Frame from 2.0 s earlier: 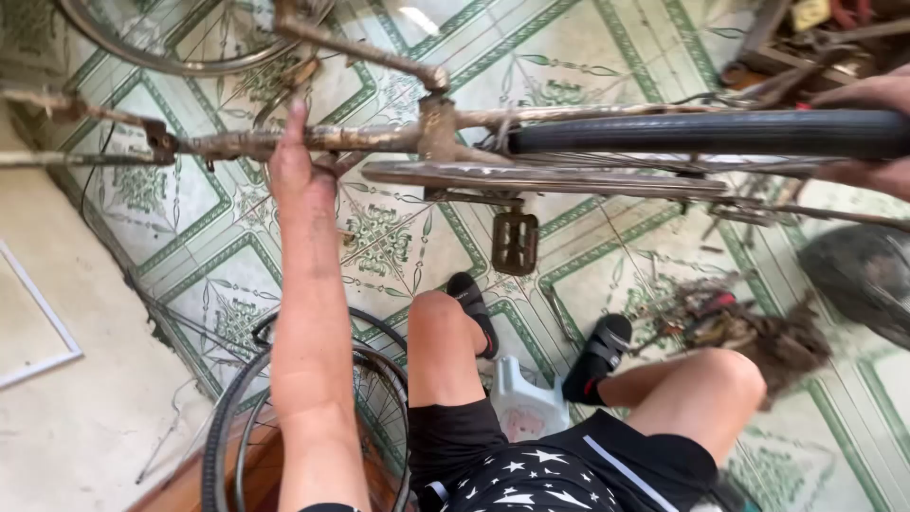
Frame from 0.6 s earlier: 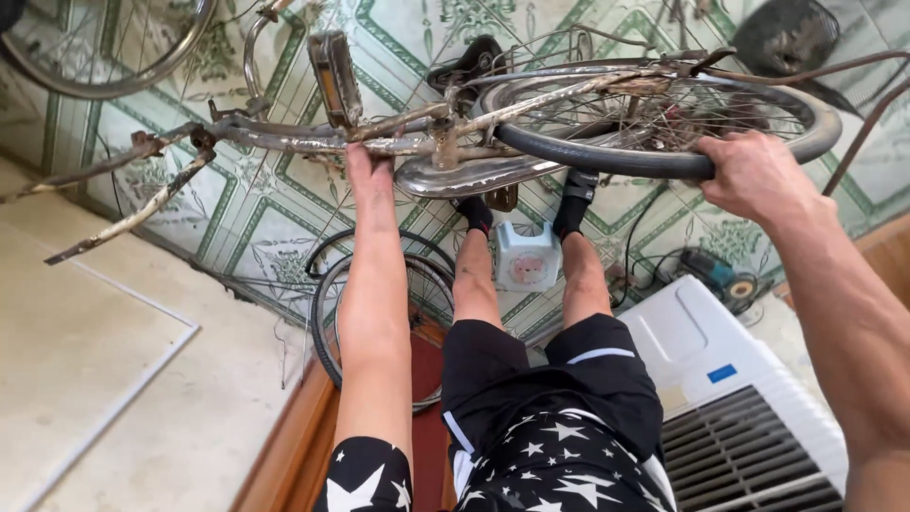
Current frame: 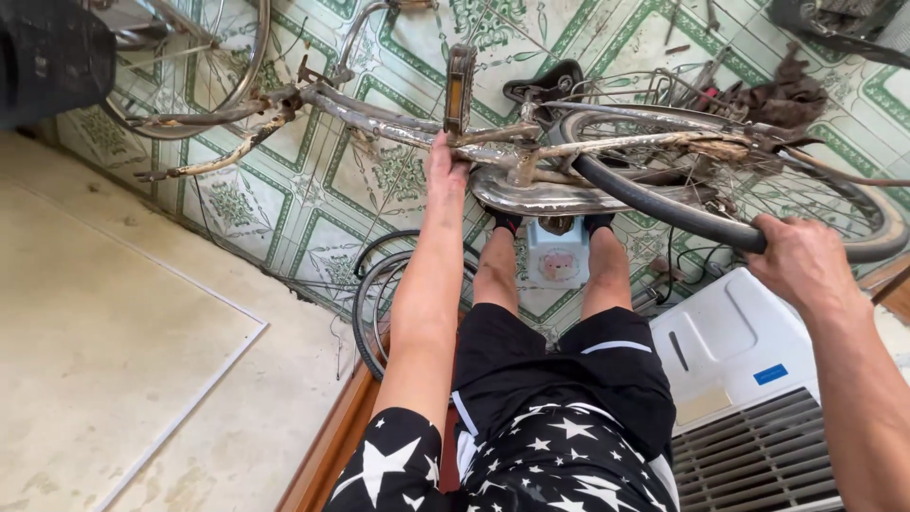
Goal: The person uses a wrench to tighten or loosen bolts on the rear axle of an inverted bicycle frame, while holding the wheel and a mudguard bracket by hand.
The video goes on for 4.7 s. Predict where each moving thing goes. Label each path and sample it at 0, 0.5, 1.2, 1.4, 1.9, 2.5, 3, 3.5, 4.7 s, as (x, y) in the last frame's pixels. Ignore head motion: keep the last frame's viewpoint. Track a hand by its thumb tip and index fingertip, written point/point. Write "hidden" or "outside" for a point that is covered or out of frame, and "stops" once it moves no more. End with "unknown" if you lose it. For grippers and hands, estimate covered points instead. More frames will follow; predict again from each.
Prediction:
rusty bicycle frame with rear wheel: (562, 159) (576, 178) (542, 165) (511, 146) (460, 91) (437, 117) (532, 158) (579, 125) (526, 60)
left hand: (444, 118)/(453, 114) (460, 100)/(471, 101) (444, 38)/(447, 47) (408, 14)/(420, 19) outside outside (488, 257)/(492, 248) (528, 148)/(544, 155) (534, 180)/(517, 162)
right hand: (752, 250)/(759, 234) (729, 299)/(742, 286) (639, 311)/(653, 302) (612, 303)/(623, 293) (555, 276)/(567, 248) (496, 275)/(523, 264) (511, 262)/(543, 249) (558, 160)/(589, 164) (502, 145)/(532, 147)

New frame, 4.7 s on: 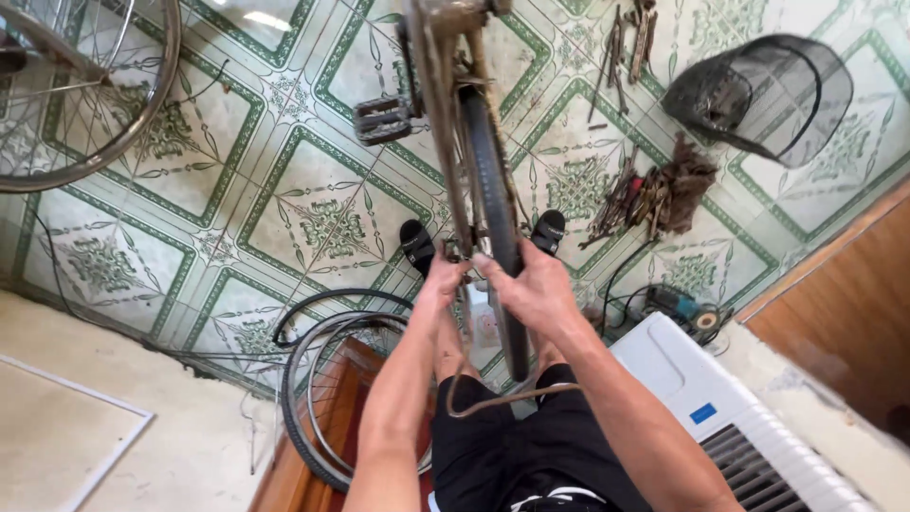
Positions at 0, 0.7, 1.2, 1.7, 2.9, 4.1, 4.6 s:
rusty bicycle frame with rear wheel: (469, 142) (373, 195) (398, 215) (455, 221) (414, 136) (400, 114) (413, 144)
left hand: (478, 258)/(451, 235) (371, 234)/(370, 229) (363, 288)/(360, 292) (346, 296)/(382, 279) (299, 344)/(310, 331) (312, 336)/(334, 332) (321, 349)/(340, 348)
right hand: (479, 262)/(503, 253) (356, 272)/(380, 266) (372, 252)/(392, 244) (406, 261)/(430, 240) (370, 237)/(386, 219) unknown

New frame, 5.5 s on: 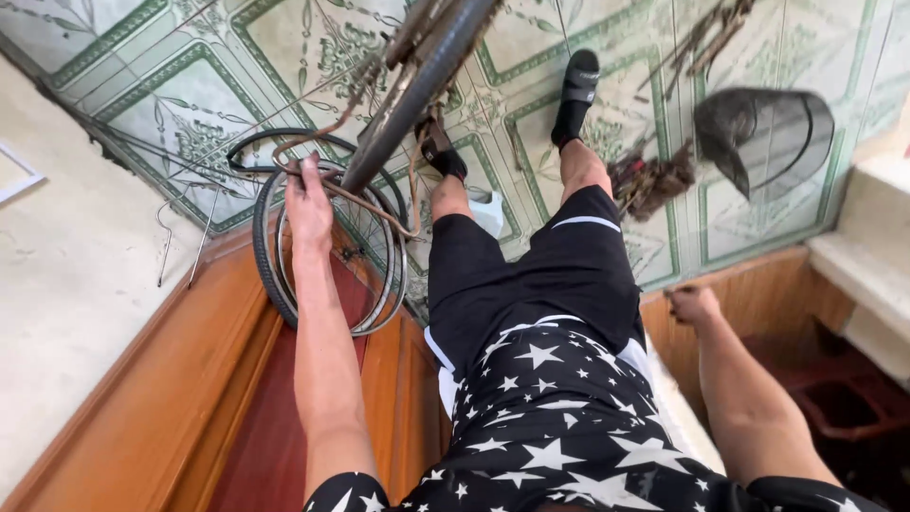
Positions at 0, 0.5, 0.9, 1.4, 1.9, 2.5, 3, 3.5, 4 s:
rusty bicycle frame with rear wheel: (419, 71) (302, 38) (302, 38) (302, 38) (302, 38) (302, 38) (302, 38) (290, 32) (296, 38)
small steel wrench: hidden (520, 97) (520, 97) (520, 97) (520, 97) (462, 162) (414, 61) (395, 83) (395, 81)
left hand: (304, 164)/(311, 157) (257, 192)/(258, 183) (395, 181)/(395, 189) (382, 193)/(384, 201) (370, 196)/(373, 204) (324, 213)/(328, 220) (308, 194)/(243, 223) (317, 169)/(251, 209) (317, 160)/(273, 221)
right hand: (653, 275)/(660, 286) (635, 103)/(643, 95) (541, 87)/(546, 84) (516, 59)/(518, 52) (491, 143)/(492, 127) (462, 158)/(466, 155) (421, 70)/(430, 64) (395, 79)/(401, 74) (392, 78)/(398, 73)

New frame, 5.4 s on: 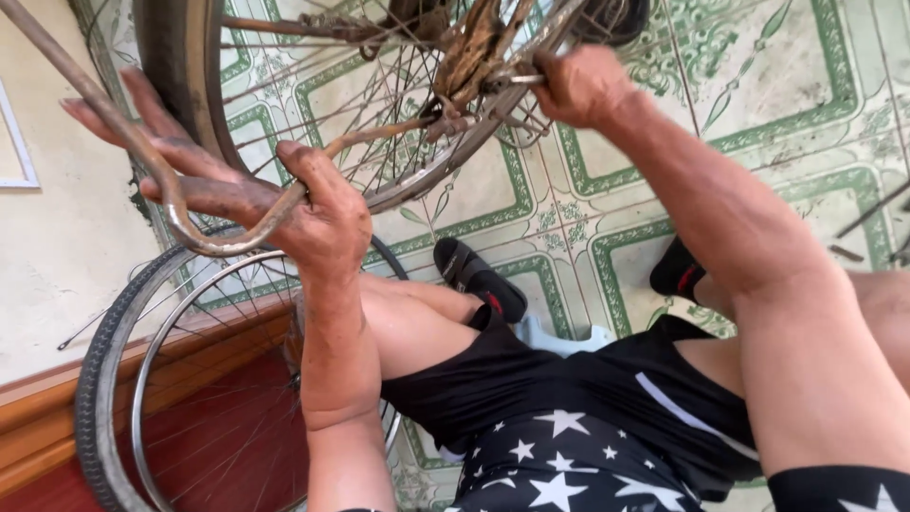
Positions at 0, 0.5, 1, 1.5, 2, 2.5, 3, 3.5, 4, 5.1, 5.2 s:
rusty bicycle frame with rear wheel: (391, 78) (400, 75) (395, 68) (419, 71) (379, 67) (391, 53) (390, 64) (390, 64) (387, 69) (396, 69) (397, 68)
small steel wrench: (532, 80) (544, 79) (538, 70) (558, 105) (492, 120) (487, 131) (490, 126) (514, 107) (513, 107) (492, 131) (494, 130)
left hand: (275, 145)/(182, 187) (280, 147)/(169, 187) (263, 147)/(143, 197) (309, 138)/(165, 210) (304, 158)/(143, 154) (296, 146)/(143, 168) (285, 141)/(133, 179) (292, 140)/(136, 177) (289, 142)/(138, 180) (292, 149)/(138, 193) (289, 149)/(138, 196)
right hand: (537, 78)/(548, 79) (549, 68)/(567, 60) (538, 65)/(558, 62) (552, 138)/(560, 131) (508, 152)/(501, 154) (486, 147)/(476, 158) (489, 139)/(480, 166) (511, 126)/(516, 139) (511, 126)/(516, 133) (472, 161)/(470, 172) (473, 162)/(471, 168)

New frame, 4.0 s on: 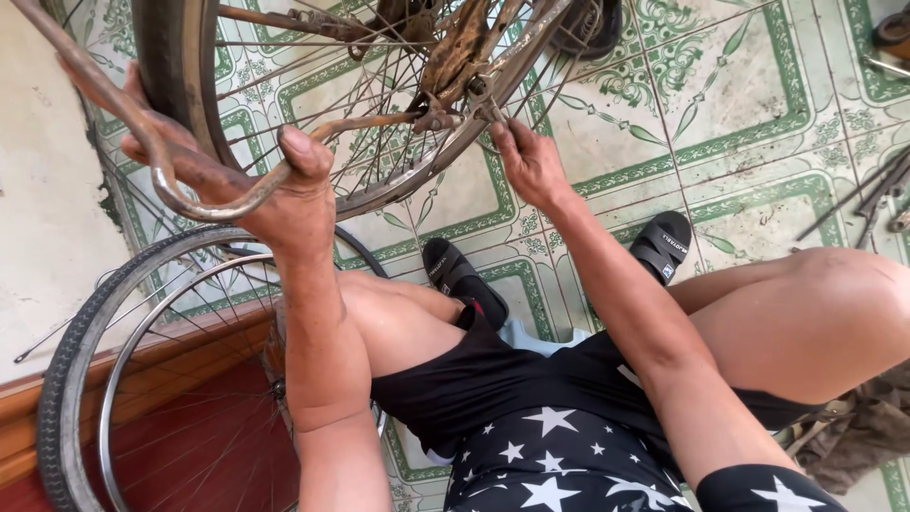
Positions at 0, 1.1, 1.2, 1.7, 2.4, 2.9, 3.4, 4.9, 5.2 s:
small steel wrench: (498, 118) (469, 145) (472, 144) (496, 119) (514, 111) (499, 140) (478, 143) (514, 117) (496, 144)
left hand: (285, 124)/(133, 149) (288, 131)/(132, 162) (285, 131)/(132, 166) (284, 123)/(134, 156) (276, 129)/(133, 127) (266, 122)/(134, 136) (262, 124)/(128, 140) (262, 127)/(119, 134) (264, 125)/(123, 132)
right hand: (499, 125)/(504, 134) (462, 158)/(459, 170) (463, 159)/(461, 166) (498, 138)/(500, 135) (516, 129)/(521, 126) (499, 157)/(498, 154) (473, 157)/(475, 165) (520, 133)/(522, 123) (491, 156)/(493, 158)

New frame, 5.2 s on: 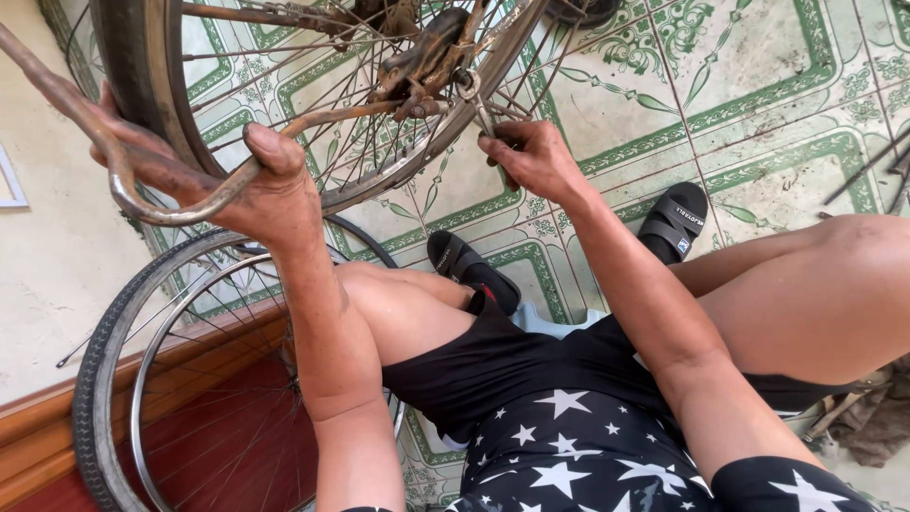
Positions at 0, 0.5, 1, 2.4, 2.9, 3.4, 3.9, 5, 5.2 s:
rusty bicycle frame with rear wheel: (341, 71) (344, 68) (341, 64) (338, 87) (334, 85) (352, 62) (295, 110) (318, 99) (324, 94)
small steel wrench: (489, 128) (505, 102) (508, 83) (475, 132) (480, 124) (511, 90) (479, 127) (507, 78) (512, 89)
left hand: (244, 132)/(103, 151) (238, 135)/(106, 157) (234, 124)/(117, 150) (259, 129)/(108, 164) (247, 136)/(110, 174) (246, 125)/(115, 150) (278, 110)/(110, 118) (280, 116)/(116, 131) (271, 120)/(108, 125)
right hand: (484, 142)/(488, 143) (500, 116)/(503, 107) (511, 91)/(514, 77) (470, 150)/(471, 150) (484, 138)/(486, 129) (511, 101)/(515, 82) (479, 145)/(483, 143) (505, 93)/(510, 74) (512, 100)/(517, 85)

